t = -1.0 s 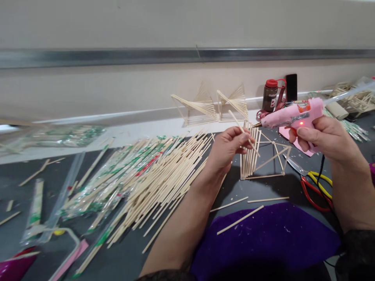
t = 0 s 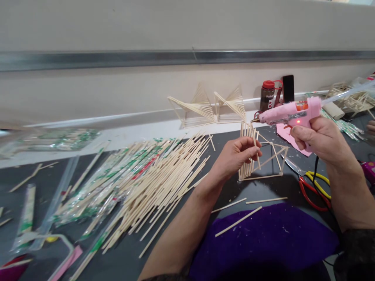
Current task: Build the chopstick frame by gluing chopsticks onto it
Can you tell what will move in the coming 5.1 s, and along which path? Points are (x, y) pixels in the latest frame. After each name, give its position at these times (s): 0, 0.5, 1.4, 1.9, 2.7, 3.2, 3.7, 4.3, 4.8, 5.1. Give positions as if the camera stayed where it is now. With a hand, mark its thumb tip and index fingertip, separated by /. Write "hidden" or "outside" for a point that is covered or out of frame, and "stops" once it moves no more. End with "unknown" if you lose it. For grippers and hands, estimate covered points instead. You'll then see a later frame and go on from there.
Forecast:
pink hot glue gun: (294, 112) (294, 113) (293, 115) (288, 123) (314, 100) (315, 138) (313, 145) stops
wooden chopstick: (256, 148) (256, 148) (228, 126) (224, 125) (229, 126) (259, 144) (258, 140) (260, 140) (258, 152) (260, 147)
left hand: (259, 151)/(261, 149) (259, 150)/(260, 149) (236, 125)/(232, 126) (229, 121)/(227, 123) (240, 124)/(234, 126) (267, 143)/(263, 142) (265, 143)/(263, 142) (265, 144)/(262, 149) (264, 151)/(259, 159) (263, 147)/(260, 154)
right hand: (288, 129)/(301, 146) (288, 129)/(300, 144) (290, 132)/(298, 145) (284, 140)/(294, 149) (311, 108)/(308, 117) (314, 142)/(316, 145) (320, 149)/(327, 157) (267, 131)/(262, 130) (267, 133)/(267, 135) (264, 133)/(265, 137)

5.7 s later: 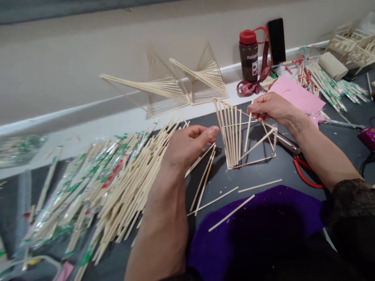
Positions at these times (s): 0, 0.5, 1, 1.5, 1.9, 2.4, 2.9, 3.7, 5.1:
wooden chopstick: (249, 126) (248, 134) (247, 134) (244, 135) stops
left hand: (219, 125)/(213, 137) (235, 121)/(237, 126) (240, 125)/(240, 122) (244, 127)/(241, 122) (244, 128)/(240, 124) (244, 127)/(239, 129) (244, 127)/(240, 130) (243, 127)/(239, 130) (243, 130)/(241, 129)
right hand: (243, 108)/(252, 113) (240, 119)/(249, 122) (239, 119)/(247, 122) (238, 118)/(245, 123) (237, 118)/(244, 123) (235, 119)/(242, 124) (236, 120)/(239, 125) (233, 120)/(239, 126) (234, 118)/(241, 127)

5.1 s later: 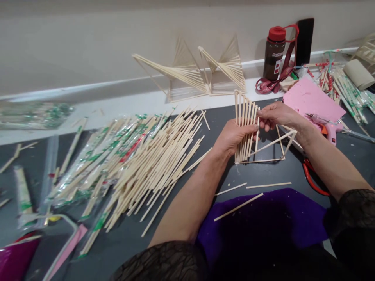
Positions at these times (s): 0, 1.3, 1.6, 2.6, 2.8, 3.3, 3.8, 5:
right hand: (252, 114)/(258, 124) (254, 114)/(259, 120) (255, 116)/(258, 120) (257, 119)/(259, 122) (258, 120)/(259, 124) (255, 120)/(260, 125) stops

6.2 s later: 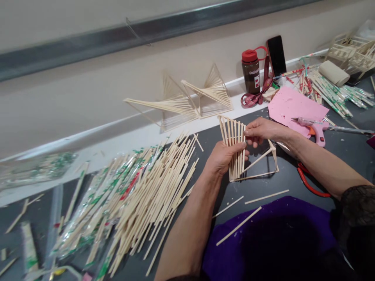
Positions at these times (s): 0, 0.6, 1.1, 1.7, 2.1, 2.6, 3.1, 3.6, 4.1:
right hand: (242, 134)/(247, 141) (246, 119)/(248, 126) (243, 125)/(243, 130) (242, 125)/(245, 131) (242, 119)/(241, 129) (239, 123)/(239, 129) (241, 119)/(240, 128) (267, 142)/(247, 143) (242, 179)/(250, 177)

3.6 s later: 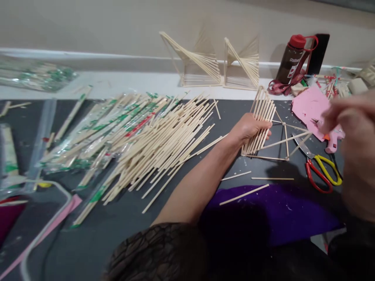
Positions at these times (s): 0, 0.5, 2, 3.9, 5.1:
pink hot glue gun: (331, 135) (331, 135) (331, 135) (331, 135) (348, 116)
right hand: (334, 113)/(316, 108) (256, 156)/(262, 157) (258, 149)/(262, 156) unknown

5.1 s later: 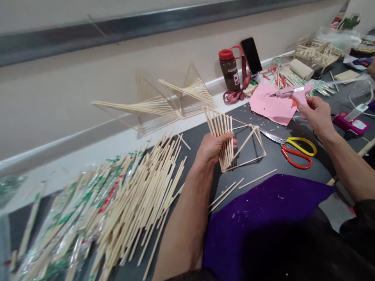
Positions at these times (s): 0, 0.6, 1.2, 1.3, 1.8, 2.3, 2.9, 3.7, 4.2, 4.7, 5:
pink hot glue gun: (295, 92) (251, 99) (250, 99) (249, 99) (249, 100) (249, 101) (254, 98) (250, 103) stops
right hand: (298, 106)/(297, 105) (255, 114)/(252, 108) (253, 115)/(259, 112) (254, 115)/(260, 113) (254, 116)/(260, 114) (253, 118)/(256, 114) (258, 111)/(254, 109) (248, 111)/(257, 121) (248, 114)/(255, 122) (251, 112)/(258, 121) (250, 113)/(258, 122)

